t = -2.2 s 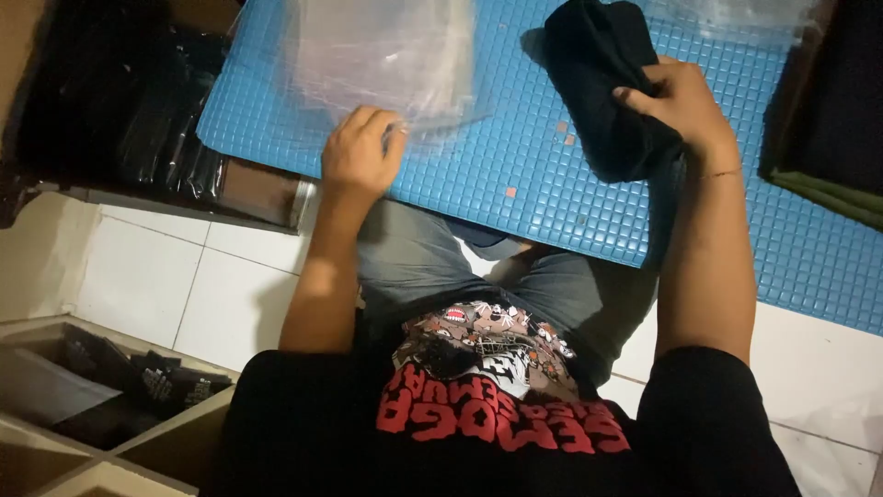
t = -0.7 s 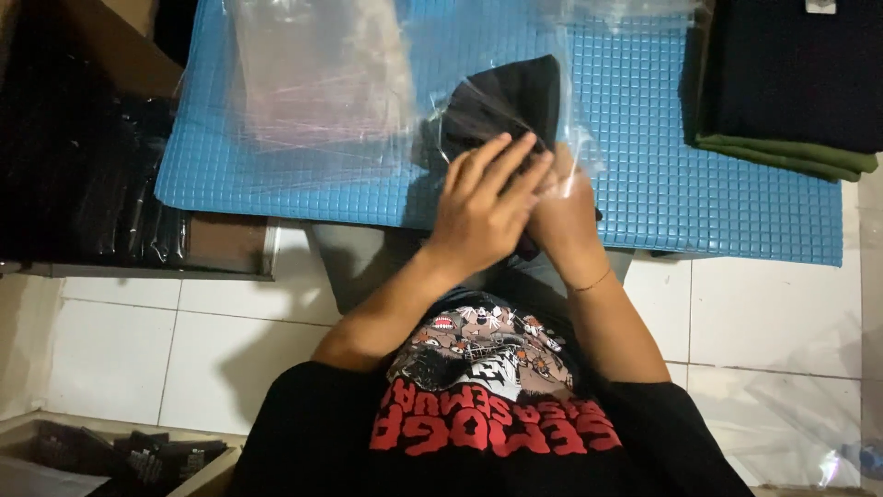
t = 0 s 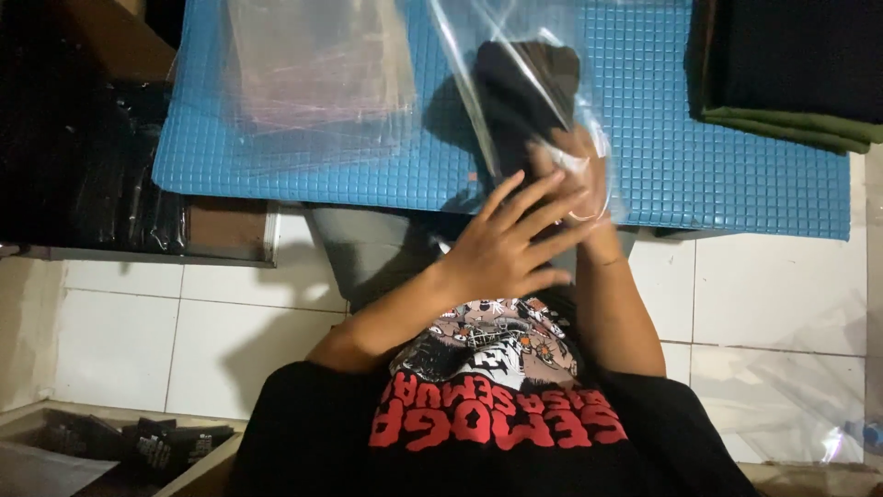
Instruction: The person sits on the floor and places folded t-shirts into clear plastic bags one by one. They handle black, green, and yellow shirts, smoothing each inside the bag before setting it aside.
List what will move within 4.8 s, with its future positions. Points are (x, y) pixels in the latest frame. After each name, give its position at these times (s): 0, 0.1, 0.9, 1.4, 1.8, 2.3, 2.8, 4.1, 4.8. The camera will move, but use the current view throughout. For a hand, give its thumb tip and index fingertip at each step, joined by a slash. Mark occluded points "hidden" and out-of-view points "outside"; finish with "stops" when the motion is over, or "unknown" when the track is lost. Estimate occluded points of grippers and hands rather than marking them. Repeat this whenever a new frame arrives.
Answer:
folded black t-shirt: (531, 124) (548, 122) (563, 132) (520, 72) (543, 70) (554, 72) (551, 76) (506, 80) outside
clear plastic bag: (524, 97) (543, 111) (556, 162) (555, 100) (560, 93) (571, 98) (572, 99) (513, 113) outside
left hand: (581, 281)/(600, 226) (542, 271)/(547, 208) (555, 348)/(548, 237) (372, 73)/(374, 40) (450, 24)/(456, 13) (488, 74)/(491, 23) (492, 91)/(497, 36) (470, 148)/(448, 125) unknown
right hand: (526, 147)/(536, 145) (543, 162)/(549, 163) (534, 147)/(541, 143) (515, 99)/(541, 59) (549, 66)/(543, 31) (496, 126)/(503, 46) (570, 135)/(593, 139) (570, 113)/(593, 104) outside

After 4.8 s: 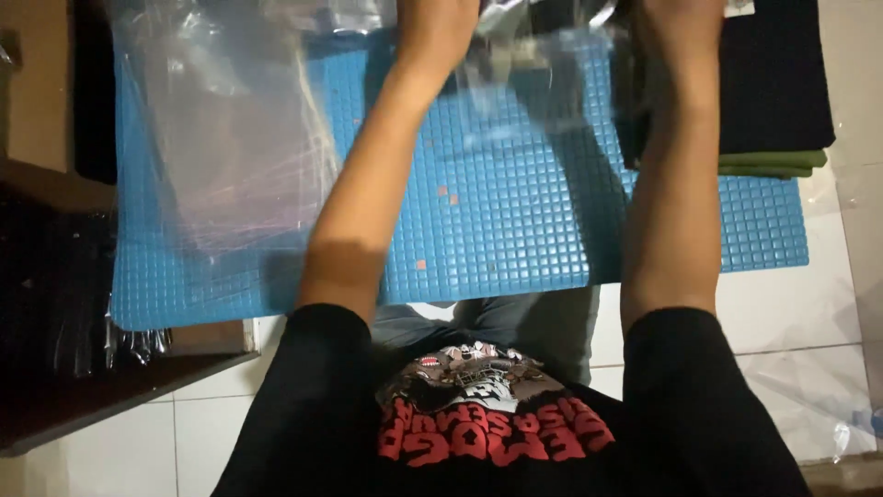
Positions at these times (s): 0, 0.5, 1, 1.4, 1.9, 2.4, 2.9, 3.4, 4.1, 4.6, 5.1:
folded black t-shirt: (552, 11) outside outside hidden hidden hidden hidden hidden hidden hidden hidden
clear plastic bag: (545, 48) (524, 0) (531, 37) stops
folded black t-shirt: (752, 72) (752, 72) (752, 72) (723, 78) (603, 167) (459, 204) (460, 183) (456, 162) (461, 139) (465, 121) (463, 119)
clear plastic bag: (235, 135) (235, 135) (235, 135) (235, 135) (235, 135) (235, 135) (235, 135) (235, 135) (235, 135) (256, 172) (256, 169)
right hand: (604, 27)/(626, 17) (551, 0)/outside unknown

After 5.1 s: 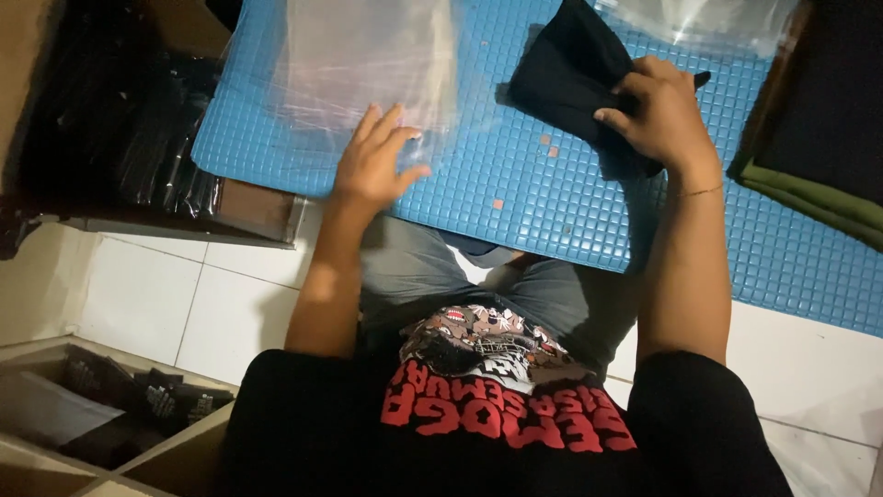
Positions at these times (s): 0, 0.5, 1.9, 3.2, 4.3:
folded black t-shirt: (586, 86) (588, 86) (586, 88) (588, 90) (612, 86)
clear plastic bag: (370, 66) (368, 67) (371, 68) (368, 71) (420, 71)
left hand: (424, 172)/(412, 135) (409, 131)/(382, 130) (402, 120)/(407, 112) (316, 127)/(315, 133) (426, 147)/(426, 147)
right hand: (599, 118)/(615, 99) (600, 119)/(614, 98) (600, 121)/(616, 101) (602, 122)/(615, 99) (622, 116)/(643, 109)

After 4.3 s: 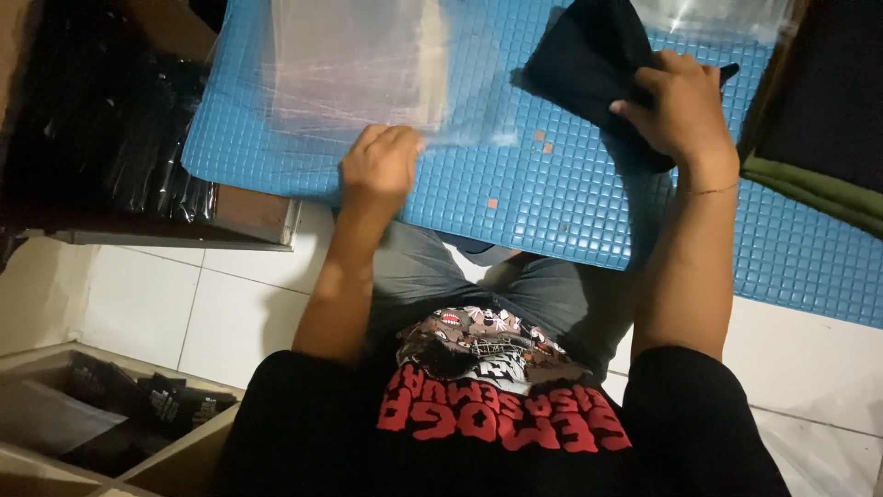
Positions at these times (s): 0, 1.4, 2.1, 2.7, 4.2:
folded black t-shirt: (607, 76) (563, 90) (574, 88) stops
clear plastic bag: (407, 66) (478, 8) (532, 7) (535, 11) (569, 18)
left hand: (416, 145)/(416, 145) (536, 98)/(542, 69) (510, 95)/(466, 20) (536, 97)/(546, 63) (607, 139)/(632, 74)
right hand: (618, 107)/(640, 99) (568, 127)/(578, 118) (585, 98)/(582, 112) (589, 89)/(584, 107) (608, 87)/(599, 61)

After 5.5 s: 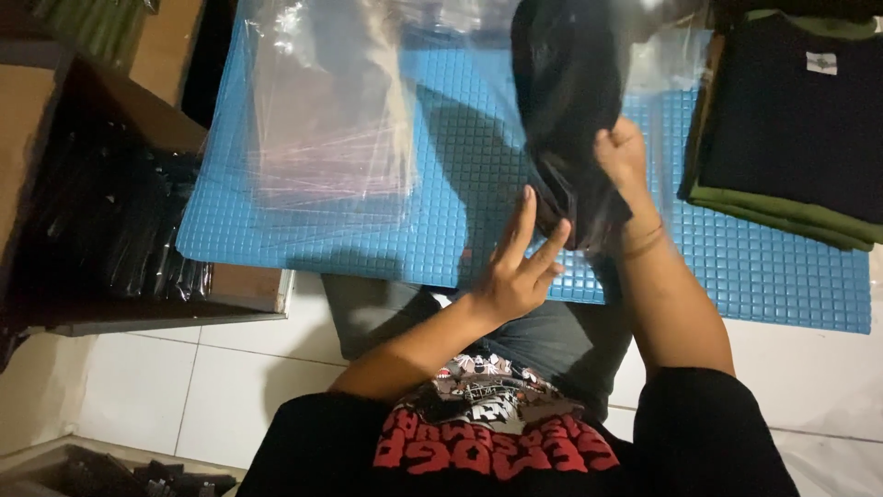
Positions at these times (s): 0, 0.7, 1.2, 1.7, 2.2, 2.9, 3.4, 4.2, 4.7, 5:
folded black t-shirt: (573, 117) (564, 129) (559, 180) (580, 173) (572, 176) (574, 175) (564, 169) (556, 171) stops
clear plastic bag: (579, 110) (606, 156) (582, 197) (600, 193) (587, 201) (590, 201) (576, 199) stops
left hand: (565, 265)/(573, 228) (454, 240)/(474, 228) (461, 144)/(473, 131) (473, 147)/(487, 122) (470, 137)/(481, 116) (472, 143)/(479, 124) (459, 129)/(465, 116) (454, 120)/(464, 116) (463, 130)/(467, 123) (481, 145)/(484, 115)
right hand: (594, 130)/(592, 127) (569, 169)/(588, 150) (584, 168)/(582, 143) (538, 178)/(563, 121) (502, 212)/(490, 172) (500, 199)/(483, 157) (508, 164)/(499, 157) (497, 177)/(490, 133) (512, 156)/(528, 103) (504, 179)/(524, 106)

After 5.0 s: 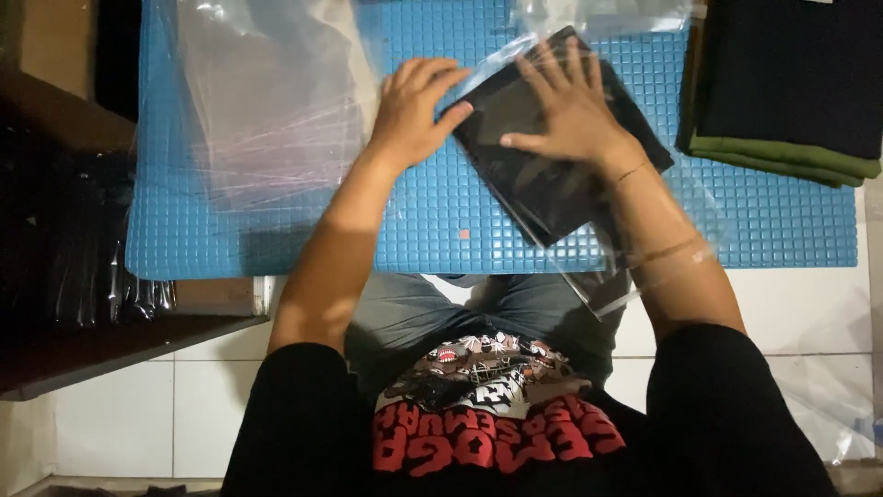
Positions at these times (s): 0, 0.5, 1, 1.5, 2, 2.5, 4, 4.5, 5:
folded black t-shirt: (560, 135) (547, 190) (541, 175) (514, 143) (508, 132) (496, 125) hidden hidden hidden
clear plastic bag: (579, 163) (571, 212) (572, 207) (549, 177) (533, 162) (511, 163) outside (598, 7) hidden
folded black t-shirt: (789, 72) (789, 72) (789, 72) (789, 72) (789, 72) (789, 72) (784, 91) (768, 83) (529, 165)
left hand: (469, 109)/(468, 74) (502, 183)/(513, 120) (510, 212)/(524, 144) (526, 208)/(530, 134) (508, 214)/(504, 143) (464, 195)/(424, 183) (637, 23)/outside (586, 154)/(587, 126) (464, 169)/(443, 123)
right hand: (500, 146)/(512, 59) (564, 270)/(567, 219) (528, 246)/(536, 182) (506, 188)/(526, 129) (523, 228)/(519, 176) (619, 152)/(626, 147) (753, 116)/(781, 58) (841, 75)/(823, 72) (473, 225)/(485, 186)

